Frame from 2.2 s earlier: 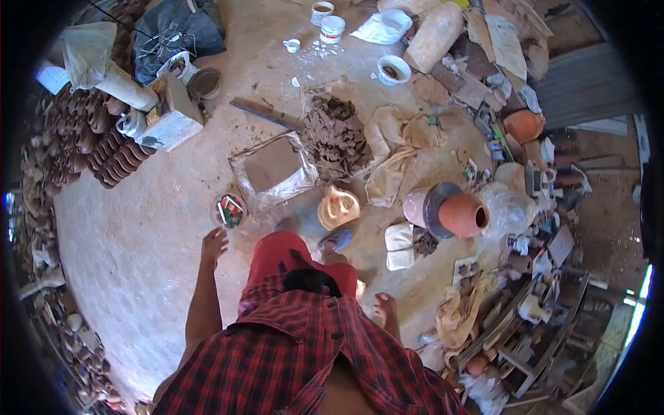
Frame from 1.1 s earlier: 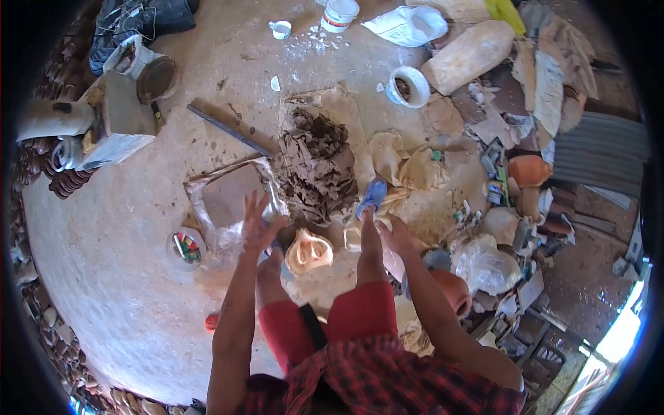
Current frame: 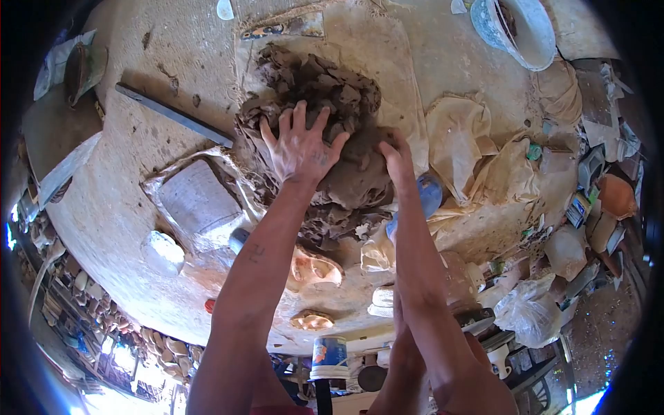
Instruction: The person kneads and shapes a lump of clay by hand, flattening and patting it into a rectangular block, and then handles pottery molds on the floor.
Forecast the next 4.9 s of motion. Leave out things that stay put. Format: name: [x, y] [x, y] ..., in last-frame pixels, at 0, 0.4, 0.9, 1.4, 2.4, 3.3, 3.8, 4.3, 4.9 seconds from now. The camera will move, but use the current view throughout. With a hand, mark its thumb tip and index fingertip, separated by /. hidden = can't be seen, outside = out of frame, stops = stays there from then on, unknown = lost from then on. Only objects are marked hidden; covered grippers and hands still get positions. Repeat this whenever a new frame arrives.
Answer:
smooth brown clay lump: [358, 171] [374, 182] [352, 195] [353, 222] [339, 222] [352, 219] [382, 192] stops
rough heap of clay scraps: [307, 119] [306, 120] [311, 115] [308, 129] [308, 129] [308, 129] [308, 129] [303, 120] [298, 95]
left hand: [342, 136]/[323, 110] [349, 131]/[329, 102] [282, 173]/[259, 163] [313, 238]/[302, 216] [297, 239]/[292, 228] [316, 261]/[306, 248] [301, 243]/[303, 233] [285, 190]/[305, 171] [307, 139]/[300, 162]
right hand: [378, 146]/[377, 133] [407, 182]/[412, 169] [344, 171]/[349, 169] [327, 246]/[326, 220] [274, 240]/[269, 232] [314, 261]/[303, 249] [328, 247]/[326, 229] [260, 148]/[275, 98] [270, 7]/[289, 10]

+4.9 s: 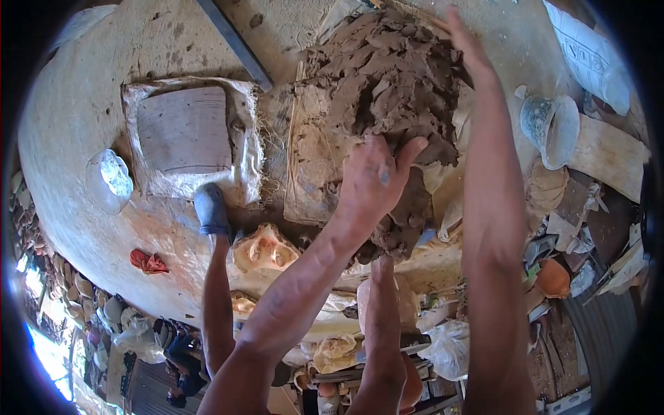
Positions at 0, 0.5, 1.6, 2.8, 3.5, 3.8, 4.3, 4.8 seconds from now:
smooth brown clay lump: [399, 216] [399, 216] [382, 206] [374, 172] [379, 178] [384, 180] stops
rough heap of clay scraps: [384, 85] [398, 48] [379, 108] stops
left hand: [418, 142]/[387, 155] [455, 102]/[445, 101] [314, 225]/[301, 223] [311, 200]/[297, 180] [329, 172]/[310, 150] [373, 178]/[357, 153] [377, 175]/[378, 158] [390, 184]/[374, 156]
right hand: [448, 8]/[434, 14] [480, 40]/[465, 21] [402, 230]/[395, 223] [360, 252]/[377, 242] [382, 225]/[400, 214] [421, 219]/[431, 206] [458, 146]/[470, 140] [426, 217]/[431, 208]

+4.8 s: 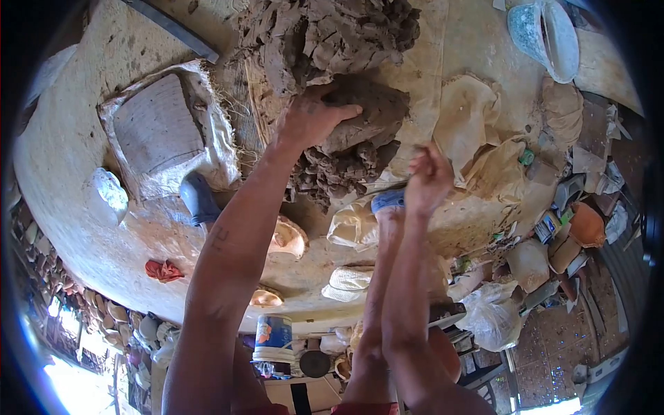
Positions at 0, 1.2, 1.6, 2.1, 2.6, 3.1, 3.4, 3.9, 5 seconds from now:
smooth brown clay lump: [363, 116] [314, 212] [309, 191] [321, 191] [310, 226] [338, 330] [339, 140] [338, 171] [345, 303]
left hand: [360, 113]/[338, 90] [320, 226]/[286, 179] [305, 200]/[273, 156] [284, 149]/[261, 146] [263, 195]/[256, 186] [293, 315]/[268, 285] [278, 134]/[256, 133] [321, 166]/[288, 132] [239, 285]/[238, 237]
right hand: [422, 149]/[425, 138] [343, 239]/[377, 221] [312, 220]/[355, 212] [386, 166]/[372, 171] [354, 230]/[360, 205] [420, 360]/[420, 257] [404, 105]/[419, 99] [357, 172]/[388, 138] [447, 323]/[455, 264]

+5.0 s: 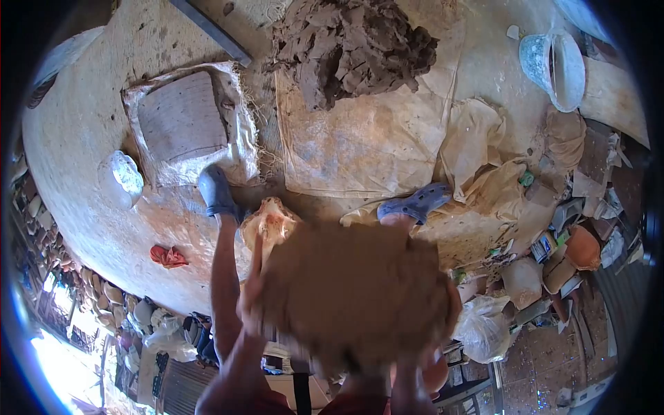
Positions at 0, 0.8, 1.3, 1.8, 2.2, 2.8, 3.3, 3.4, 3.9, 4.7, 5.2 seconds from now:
smooth brown clay lump: [351, 294] [355, 194] [348, 293] [359, 148] [363, 170] [353, 182] [359, 187] [357, 188] [340, 350] [338, 158] [348, 166]
left hand: [263, 269]/[261, 229] [320, 184]/[303, 173] [301, 336]/[252, 284] [302, 119]/[307, 119] [318, 161]/[318, 153] [269, 172]/[267, 173] [337, 153]/[344, 136] [333, 152]/[340, 135] [297, 333]/[287, 282] [288, 162]/[280, 168] [323, 178]/[312, 183]
right hand: [436, 313]/[446, 266] [395, 190]/[413, 175] [409, 305]/[443, 259] [423, 130]/[430, 123] [420, 170]/[418, 161] [317, 211]/[351, 193] [411, 168]/[407, 172] [390, 169]/[380, 171] [378, 369]/[410, 307] [366, 149]/[390, 130] [355, 144]/[374, 109]

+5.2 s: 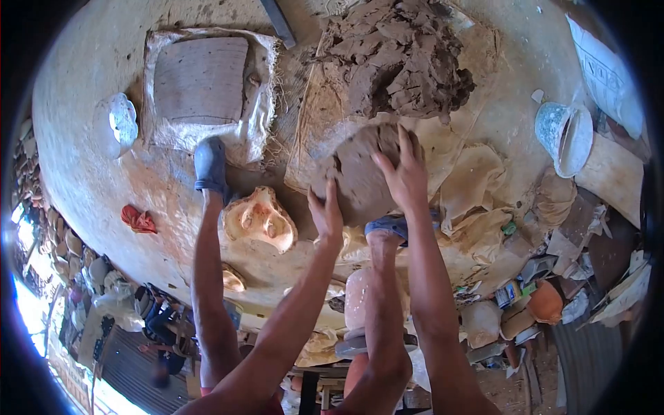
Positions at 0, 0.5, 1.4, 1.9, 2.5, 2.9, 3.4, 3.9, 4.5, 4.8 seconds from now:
smooth brown clay lump: [361, 176] [391, 220] [357, 175] [349, 238] [351, 295] [378, 159] [370, 176] [344, 211] [340, 268] [352, 198]
left hand: [331, 182]/[315, 183] [340, 221]/[351, 214] [303, 137]/[297, 145] [310, 227]/[293, 195] [291, 294]/[261, 233] [332, 126]/[306, 99] [342, 162]/[330, 135] [301, 173]/[307, 180] [288, 238]/[272, 223] [322, 157]/[328, 169]
right hand: [376, 157]/[402, 130] [445, 197]/[441, 185] [441, 185]/[437, 188] [395, 247]/[410, 231] [409, 316]/[441, 294] [431, 187]/[446, 181] [411, 187]/[424, 176] [404, 201]/[387, 202] [410, 258]/[405, 244] [409, 190]/[403, 194]

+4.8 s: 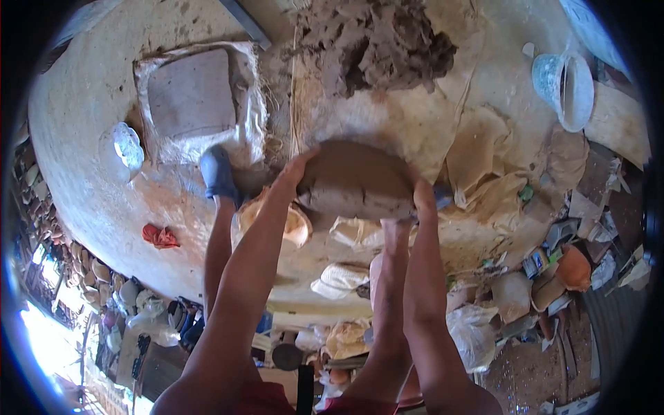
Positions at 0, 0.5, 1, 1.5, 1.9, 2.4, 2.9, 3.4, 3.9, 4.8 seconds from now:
smooth brown clay lump: [356, 182] [362, 244] [356, 201] [359, 223] [334, 337] [337, 146] [337, 164] [330, 233] [338, 194] [343, 211]
left hand: [318, 146]/[328, 157] [323, 201]/[329, 200] [303, 182]/[301, 183] [335, 201]/[334, 191] [291, 264]/[272, 232] [289, 126]/[265, 112] [309, 152]/[289, 132] [292, 237]/[291, 223] [293, 177]/[292, 176] [280, 233]/[260, 200]
right hand: [412, 166]/[409, 171] [404, 274]/[432, 264] [358, 241]/[398, 233] [396, 211]/[389, 203] [381, 333]/[397, 300] [390, 149]/[407, 136] [371, 157]/[386, 139] [377, 256]/[381, 232] [374, 242]/[384, 216] [391, 241]/[404, 219]

